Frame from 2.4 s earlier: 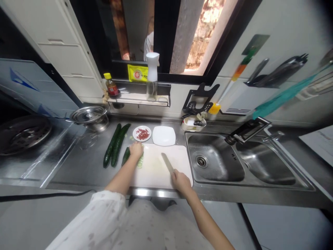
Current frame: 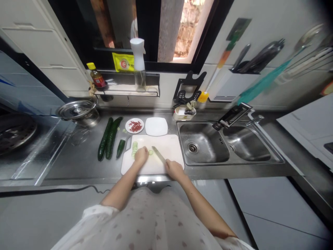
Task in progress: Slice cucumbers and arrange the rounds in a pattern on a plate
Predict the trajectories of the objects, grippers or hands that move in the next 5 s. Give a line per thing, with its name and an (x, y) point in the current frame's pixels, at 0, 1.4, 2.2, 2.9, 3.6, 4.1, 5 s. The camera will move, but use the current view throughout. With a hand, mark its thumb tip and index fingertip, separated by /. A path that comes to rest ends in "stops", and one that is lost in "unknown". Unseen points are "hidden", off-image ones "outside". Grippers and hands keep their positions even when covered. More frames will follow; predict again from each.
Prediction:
right hand: (166, 163)/(167, 165) (164, 172)/(163, 170) (166, 171)/(164, 169) (165, 168)/(163, 167) (166, 171)/(165, 170) (165, 168)/(163, 168) (165, 169)/(163, 168)

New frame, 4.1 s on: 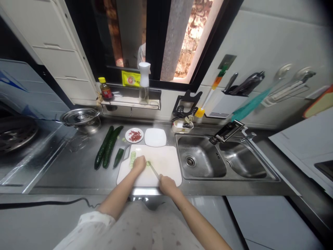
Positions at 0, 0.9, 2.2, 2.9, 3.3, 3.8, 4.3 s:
kitchen knife with black handle: (157, 174) (157, 175) (161, 178) (161, 172) (160, 172) (169, 168) (173, 167)
thin cucumber slice: (148, 164) (148, 163) (149, 162) (147, 170) (133, 171) (130, 169) (131, 168)
left hand: (144, 159)/(144, 161) (144, 159)/(144, 161) (147, 163)/(146, 161) (146, 169)/(146, 169) (133, 171)/(132, 172) (127, 170)/(128, 167) (127, 170)/(128, 168)
right hand: (162, 180)/(160, 180) (162, 181)/(160, 180) (166, 184)/(165, 184) (164, 177)/(164, 179) (164, 176)/(164, 178) (171, 169)/(171, 172) (173, 164)/(173, 165)

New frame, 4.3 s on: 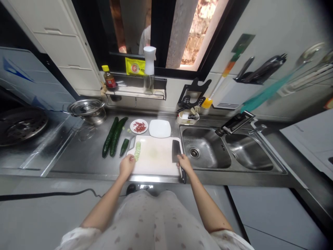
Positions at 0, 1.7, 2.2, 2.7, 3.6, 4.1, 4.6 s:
white square plate: (160, 128) (161, 127) (160, 127) (162, 131) (158, 148) stops
left hand: (133, 159)/(134, 157) (150, 136)/(148, 135) (151, 136)/(151, 136) (151, 142)/(151, 142) (146, 160)/(145, 160) (145, 160)/(144, 159) (133, 163)/(133, 162)
right hand: (178, 155)/(178, 156) (170, 136)/(171, 136) (167, 136)/(168, 136) (171, 142)/(173, 140) (167, 161)/(170, 159) (167, 160)/(168, 159) (171, 160)/(172, 157)

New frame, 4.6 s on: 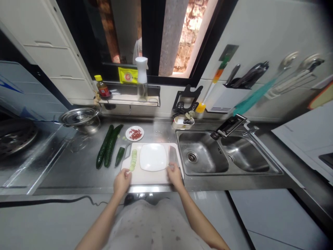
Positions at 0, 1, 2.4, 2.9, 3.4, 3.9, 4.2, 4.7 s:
thin cucumber slice: (132, 168) (132, 168) (147, 158) (148, 155) (149, 153) (149, 152) (150, 151) (151, 156)
left hand: (129, 173)/(129, 171) (130, 170)/(129, 168) (146, 157)/(143, 153) (145, 154)/(145, 161) (150, 155)/(148, 154) stops
right hand: (168, 167)/(169, 164) (167, 170)/(165, 167) (152, 156)/(150, 153) (152, 154)/(151, 156) stops

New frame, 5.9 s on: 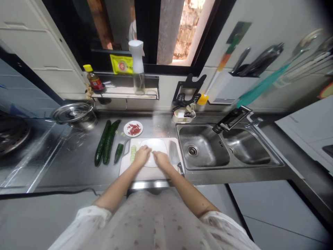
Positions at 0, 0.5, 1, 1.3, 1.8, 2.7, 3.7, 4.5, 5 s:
thin cucumber slice: (152, 151) (152, 149) (152, 145) stops
left hand: (149, 153)/(151, 151) (148, 152)/(153, 150) (148, 149)/(153, 146) (148, 148)/(152, 145) (148, 150)/(152, 145) (148, 149)/(153, 145) (149, 148)/(152, 146) (127, 161)/(127, 159) (132, 161)/(130, 162)
right hand: (155, 155)/(153, 154) (154, 152)/(154, 153) (154, 148)/(154, 148) (155, 147)/(154, 147) (154, 148)/(154, 147) (155, 149)/(154, 146) (155, 150)/(156, 147) (156, 158)/(155, 154) (158, 159)/(156, 155)

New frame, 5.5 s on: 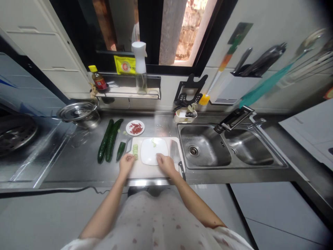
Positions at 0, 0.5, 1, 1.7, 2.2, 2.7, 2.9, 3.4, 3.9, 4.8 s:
thin cucumber slice: (135, 157) (147, 157) (148, 154) (150, 151) (152, 150) (154, 150) (154, 149) (155, 145) stops
left hand: (136, 155)/(134, 157) (146, 155)/(144, 156) (145, 150)/(149, 154) (148, 154)/(147, 147) (149, 152)/(148, 147) (151, 151)/(150, 149) (151, 149)/(150, 148) (150, 144)/(151, 144) (150, 143)/(151, 143) (152, 147)/(154, 144)
right hand: (159, 157)/(157, 154) (150, 154)/(148, 153) (151, 152)/(151, 154) (152, 151)/(153, 152) (155, 149)/(156, 151) (158, 148)/(157, 150) (158, 146)/(158, 148) (159, 142)/(158, 142) stops

